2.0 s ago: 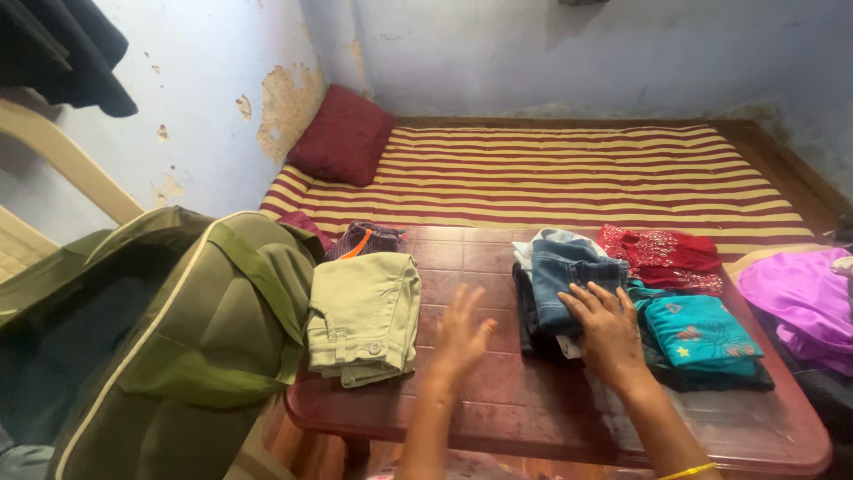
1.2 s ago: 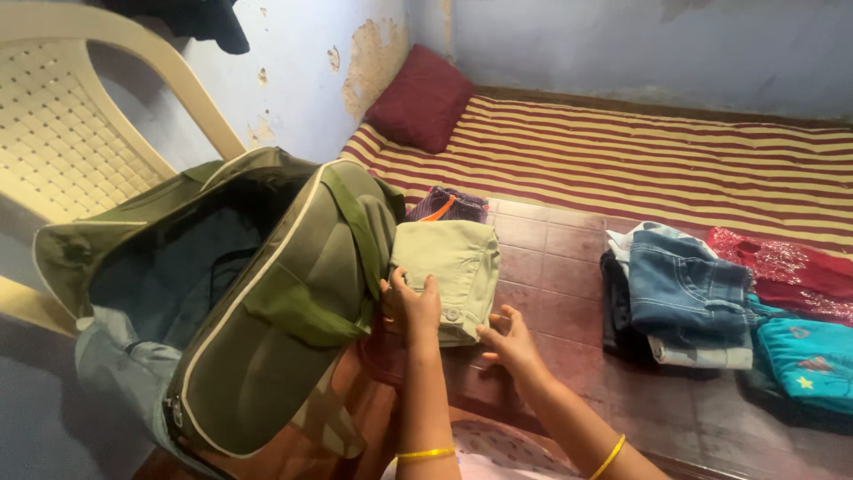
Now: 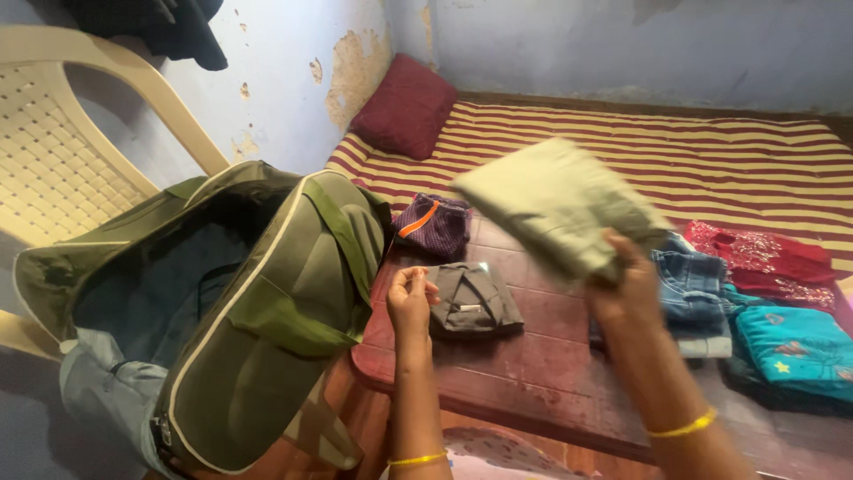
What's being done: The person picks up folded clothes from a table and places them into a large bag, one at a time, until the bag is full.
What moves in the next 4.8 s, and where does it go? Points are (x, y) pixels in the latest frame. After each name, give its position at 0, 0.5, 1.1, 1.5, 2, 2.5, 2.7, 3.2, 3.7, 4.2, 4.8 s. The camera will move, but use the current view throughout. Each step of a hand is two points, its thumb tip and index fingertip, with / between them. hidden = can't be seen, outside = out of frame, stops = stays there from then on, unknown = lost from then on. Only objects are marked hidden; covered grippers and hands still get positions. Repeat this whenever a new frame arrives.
folded light khaki shorts: (562, 209) (717, 277) stops
folded grey collared shirt: (469, 299) (469, 299) (469, 299) (462, 303) (518, 350) (575, 324) (558, 333) stops
purple dotted shorts with orange stripe: (433, 225) (433, 225) (433, 225) (433, 225) (433, 225) (433, 225) (433, 225) (431, 225) (413, 289) (460, 261) hidden
dark green shorts with pink stripe: hidden hidden hidden hidden hidden hidden hidden hidden (420, 310) (450, 247) (257, 278)
left hand: (418, 271)/(427, 273) (422, 277)/(425, 274) (420, 280)/(403, 276) (431, 288)/(413, 285) (475, 289)/(467, 284) (454, 280)/(439, 272) (448, 279)/(430, 274) (446, 277)/(434, 273) (399, 290)/(416, 279) (453, 284)/(440, 244) (266, 381)/(238, 294)
right hand: (611, 235)/(607, 222) (747, 313)/(742, 307) (547, 360)/(545, 345) (498, 338)/(503, 306) (560, 342)/(562, 326) (501, 332)/(510, 319) (465, 280)/(462, 255) (447, 251)/(440, 240) (454, 313)/(436, 296) (472, 270)/(468, 245) (296, 246)/(300, 210)

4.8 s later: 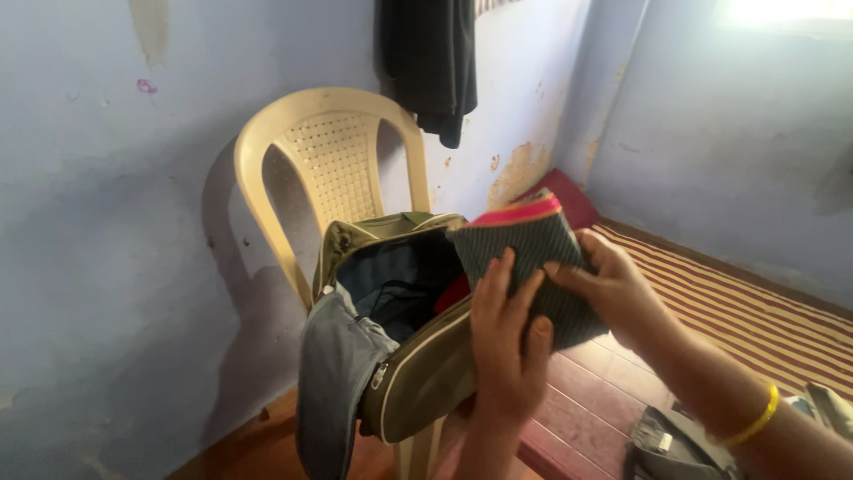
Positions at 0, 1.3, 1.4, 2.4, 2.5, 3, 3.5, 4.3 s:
purple dotted shorts with orange stripe: hidden hidden hidden hidden hidden (519, 283) (525, 302) (553, 256)
dark green shorts with pink stripe: (529, 273) (570, 194) (587, 183) (601, 217) (587, 223) (498, 255) (488, 268) (505, 276)
large olive green duffel bag: (400, 320) (415, 320) (409, 321) (537, 319) stops
left hand: (542, 319)/(533, 274) (493, 286)/(470, 292) (503, 272)/(481, 274) (665, 339)/(643, 362) (614, 309)/(621, 328) (470, 283)/(494, 264) (468, 288)/(487, 264) (459, 292)/(475, 275)
right hand: (548, 267)/(546, 250) (595, 189)/(600, 183) (623, 181)/(629, 175) (619, 224)/(621, 215) (593, 229)/(597, 220) (526, 314)/(516, 293) (529, 294)/(530, 256) (560, 246)/(568, 220)

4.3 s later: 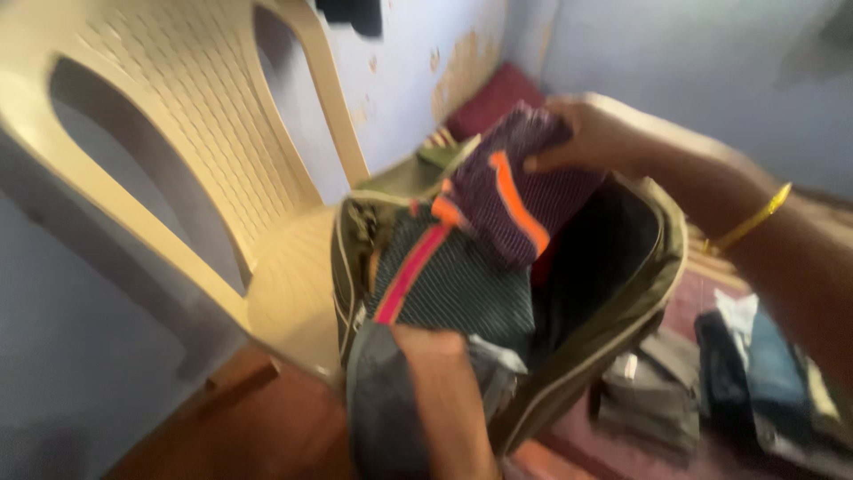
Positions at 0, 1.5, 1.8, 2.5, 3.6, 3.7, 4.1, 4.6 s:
purple dotted shorts with orange stripe: (520, 187) hidden (454, 283) stops
dark green shorts with pink stripe: (450, 280) (466, 276) (535, 251) (467, 248) (498, 262) stops
large olive green duffel bag: (500, 307) (500, 307) (520, 292) (507, 294) (546, 287) (553, 291) (550, 306) (586, 314)
left hand: (394, 260)/(415, 230) (382, 264)/(381, 236) (412, 262)/(344, 239) (396, 286)/(346, 242) (403, 251)/(374, 224) (415, 251)/(386, 221) (430, 251)/(394, 221) (740, 388)/(757, 347)
right hand: (529, 173)/(536, 132) (477, 257)/(453, 241) (529, 241)/(507, 214) (491, 224)/(479, 198) (658, 186)/(678, 184) (672, 184)/(695, 186) (685, 170)/(699, 198) (674, 426)/(675, 395)

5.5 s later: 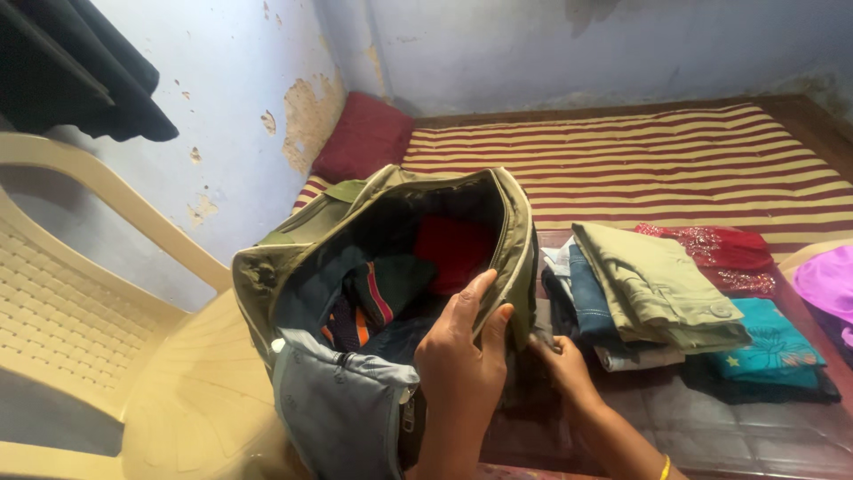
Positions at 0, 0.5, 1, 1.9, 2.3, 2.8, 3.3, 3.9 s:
folded grey collared shirt: (540, 340) (594, 345) (532, 158) (310, 261) (391, 264) (387, 340) (448, 386) (438, 364)
large olive green duffel bag: (393, 320) (373, 328) (358, 321) (358, 321) (403, 311) (418, 302) (416, 301) (406, 306)
left hand: (505, 303)/(489, 271) (521, 297)/(507, 264) (379, 256)/(396, 227) (349, 281)/(343, 264) (421, 423)/(410, 413) (421, 422)/(416, 430) (424, 416)/(416, 423) (422, 406)/(415, 414)
right hand: (534, 339)/(536, 343) (624, 342)/(626, 324) (717, 181)/(727, 120) (379, 242)/(374, 213) (422, 254)/(415, 234) (406, 337)/(400, 328) (432, 364)/(426, 369) (416, 287)/(402, 294)

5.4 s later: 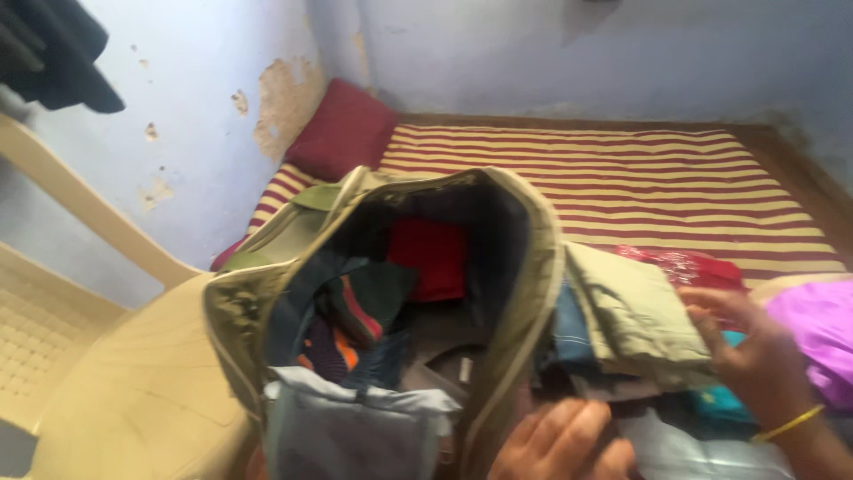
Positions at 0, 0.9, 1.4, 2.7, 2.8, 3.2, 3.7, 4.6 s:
folded light khaki shorts: (633, 313) (633, 313) (653, 297) (675, 261) (712, 207) (544, 128) (422, 220) (415, 276)
left hand: (617, 458)/(613, 443) (666, 356)/(679, 325) (667, 355)/(685, 323) (486, 338)/(490, 295) (394, 284)/(405, 260) (339, 279)/(398, 244) (360, 300)/(373, 314) (393, 341)/(389, 373)
right hand: (692, 312)/(691, 295) (713, 332)/(702, 321) (715, 356)/(694, 348) (732, 244)/(720, 242) (748, 201)/(737, 197) (616, 138)/(604, 130) (467, 178)/(470, 117) (422, 231)/(423, 226)

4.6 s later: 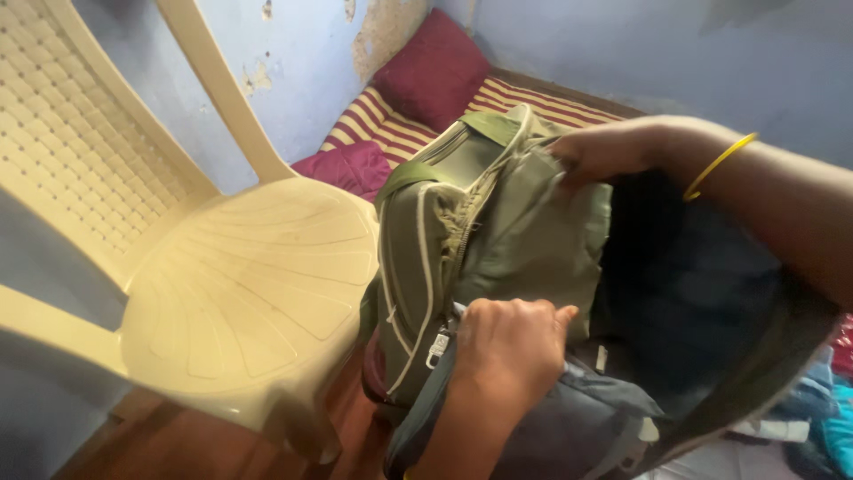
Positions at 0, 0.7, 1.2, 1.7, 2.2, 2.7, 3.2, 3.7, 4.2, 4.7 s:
folded blue denim shorts: (810, 389) (810, 389) (810, 389) (810, 389) (810, 389) (810, 389) (789, 336) outside outside outside
folded light khaki shorts: (536, 240) (525, 260) (516, 252) (518, 240) stops
large olive green duffel bag: (586, 307) (585, 292) (589, 292) (586, 296) (603, 268) stops
left hand: (572, 308)/(544, 338) (575, 320)/(545, 354) (573, 324)/(540, 361) (567, 317)/(531, 346) (691, 332)/(686, 323) (781, 373)/(760, 313) (696, 332)/(642, 291) (830, 385)/(813, 341) outside outside
right hand: (568, 194)/(566, 189) (491, 245)/(496, 236) (533, 312)/(476, 259) (588, 246)/(532, 205) outside (790, 400)/(804, 368) (795, 404)/(793, 375) (806, 384)/(771, 368) outside outside

